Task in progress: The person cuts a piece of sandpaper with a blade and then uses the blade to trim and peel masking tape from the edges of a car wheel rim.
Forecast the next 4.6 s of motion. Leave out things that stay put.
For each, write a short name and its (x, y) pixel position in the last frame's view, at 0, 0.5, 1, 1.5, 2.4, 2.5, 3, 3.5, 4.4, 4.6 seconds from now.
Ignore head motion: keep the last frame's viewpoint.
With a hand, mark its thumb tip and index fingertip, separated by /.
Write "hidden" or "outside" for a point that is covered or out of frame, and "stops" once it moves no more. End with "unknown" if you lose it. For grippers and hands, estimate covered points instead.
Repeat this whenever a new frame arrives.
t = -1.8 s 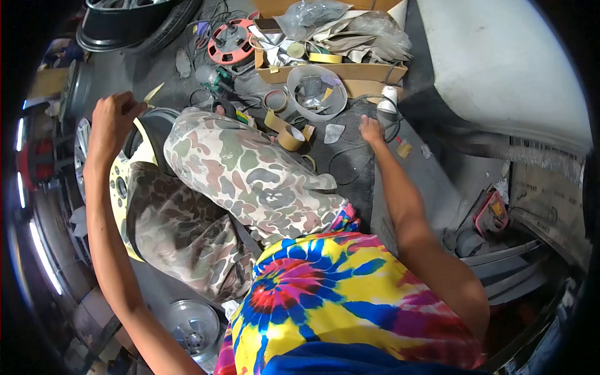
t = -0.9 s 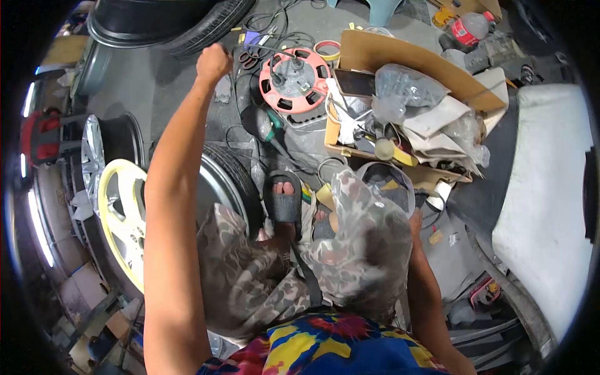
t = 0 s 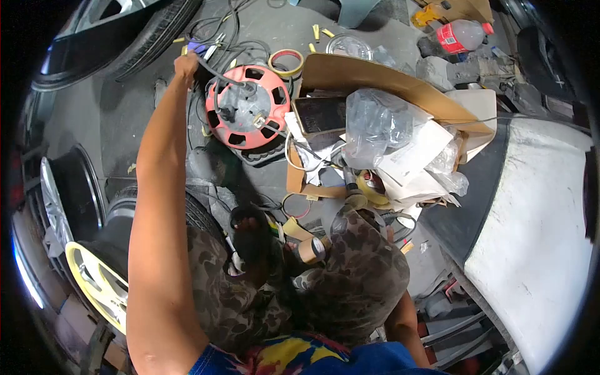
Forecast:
purple sandpaper piece: (196, 47) (169, 58) (202, 87) (74, 124) outside outside outside outside outside outside
left hand: (192, 50)/(192, 58) (162, 55)/(153, 61) (185, 98)/(183, 78) (81, 152)/(68, 152) outside outside/(273, 374) (265, 373)/(249, 365) (263, 373)/(251, 366) outside/(254, 372) outside
right hand: (375, 229)/(371, 226) (374, 227)/(376, 222) (374, 215)/(376, 215) (378, 208)/(382, 212) outside outside outside outside outside outside

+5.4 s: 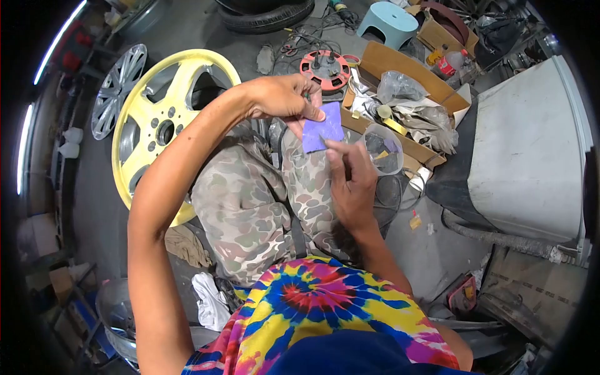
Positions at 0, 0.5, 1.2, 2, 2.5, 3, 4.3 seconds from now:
purple sandpaper piece: (322, 128) (320, 127) (322, 127) (145, 292) (207, 314) (208, 310) hidden
blade with yellow taped handle: (326, 142) (332, 156) (337, 164) (276, 154) (293, 147) (294, 127) (239, 135)
left hand: (327, 120)/(316, 117) (324, 116)/(312, 115) (319, 119)/(303, 117) (142, 262)/(144, 268) (204, 304)/(204, 308) (132, 224)/(132, 232) (132, 175)/(141, 182)
right hand: (332, 152)/(332, 145) (341, 164)/(341, 157) (344, 171)/(344, 168) (287, 159)/(288, 158) (301, 155)/(301, 153) (297, 149)/(294, 135) (247, 117)/(239, 127)

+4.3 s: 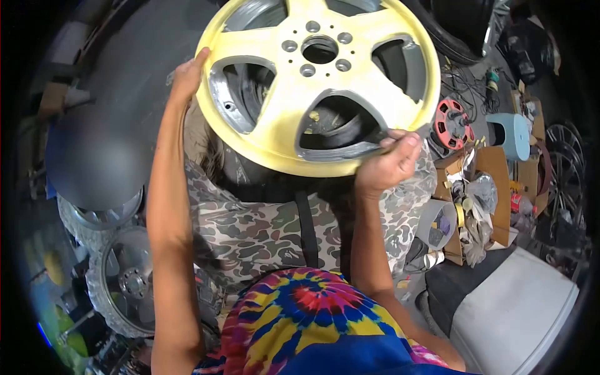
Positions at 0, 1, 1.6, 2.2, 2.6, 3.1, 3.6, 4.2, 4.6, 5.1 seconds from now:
yellow masked wheel rim: (319, 52) (361, 104) stops
blade with yellow taped handle: (386, 141) (440, 162) (352, 136) (347, 138) (350, 145) (350, 151) (347, 163) (323, 204) stops
left hand: (206, 52)/(209, 66) (265, 45)/(251, 47) (262, 43)/(248, 39) (259, 41)/(244, 34) (263, 43)/(253, 38) (260, 41)/(251, 36) (258, 42)/(251, 37) stops
right hand: (413, 138)/(391, 132) (430, 161)/(425, 151) (357, 142)/(357, 132) (353, 144)/(348, 134) (358, 154)/(354, 143) (357, 163)/(354, 150) (352, 176)/(352, 166) (331, 214)/(329, 202) stops

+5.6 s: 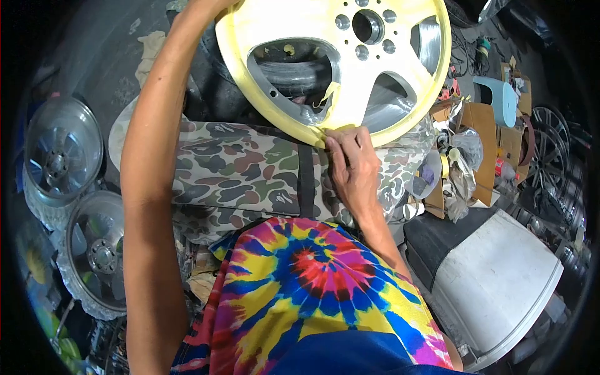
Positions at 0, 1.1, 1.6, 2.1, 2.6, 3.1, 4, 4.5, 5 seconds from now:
blade with yellow taped handle: (324, 134) (318, 135) (316, 120) (334, 111) (328, 133) (328, 131) (328, 126) (331, 125) (335, 127)
left hand: outside outside outside outside (316, 116)/(307, 103) (313, 124)/(306, 113) (309, 120)/(305, 111) (310, 111)/(309, 105) (324, 115)/(317, 109)
right hand: (332, 143)/(331, 133) (324, 147)/(325, 135) (325, 135)/(324, 123) (340, 122)/(341, 112) (338, 145)/(339, 133) (339, 144)/(334, 130) (340, 139)/(338, 127) (344, 137)/(341, 125) (347, 138)/(345, 127)

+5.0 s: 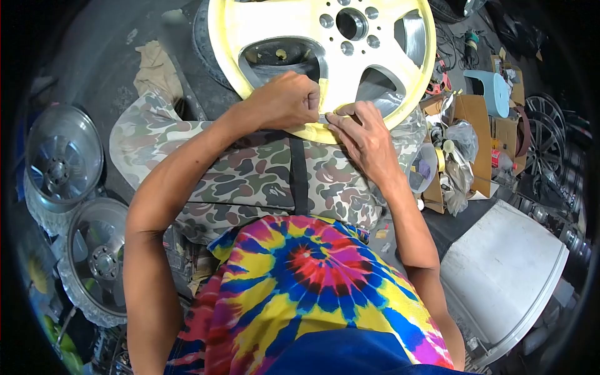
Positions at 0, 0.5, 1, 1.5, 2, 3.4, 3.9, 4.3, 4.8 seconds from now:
yellow masked wheel rim: (350, 26) (350, 26) (350, 26) (350, 26) (350, 26) (358, 24) (347, 24) (336, 24) (343, 23)
blade with yellow taped handle: (324, 119) (325, 117) (324, 108) (333, 104) (330, 94) (384, 148) (385, 148) (382, 146) (437, 100)
left hand: (313, 109)/(306, 105) (310, 110)/(303, 105) (311, 108)/(304, 104) (305, 105)/(297, 102) (302, 105)/(294, 102) (313, 73)/(308, 81) (311, 75)/(299, 77) (280, 70)/(286, 63) (262, 71)/(260, 71)
right hand: (336, 130)/(334, 118) (338, 128)/(335, 117) (339, 118)/(336, 109) (346, 111)/(343, 102) (343, 102)/(340, 94) (385, 150)/(385, 147) (386, 148)/(386, 148) (381, 147)/(384, 146) (438, 106)/(429, 107)

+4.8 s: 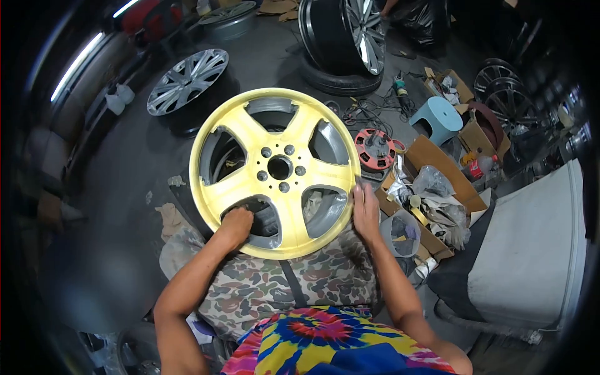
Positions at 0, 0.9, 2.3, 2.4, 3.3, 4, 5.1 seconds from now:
yellow masked wheel rim: (279, 168) (284, 168) (274, 191) stops
blade with yellow taped handle: (358, 183) (331, 153) (319, 152) (302, 139) (235, 117) stops
left hand: (246, 221)/(246, 221) (205, 175)/(200, 175) (203, 153)/(201, 151) (202, 152)/(198, 152) (212, 138)/(207, 141) stops
right hand: (359, 188)/(357, 191) (329, 153)/(334, 159) (320, 157)/(320, 160) (299, 142)/(299, 139) (249, 118)/(237, 112) (249, 117)/(238, 112) (248, 117)/(234, 116)

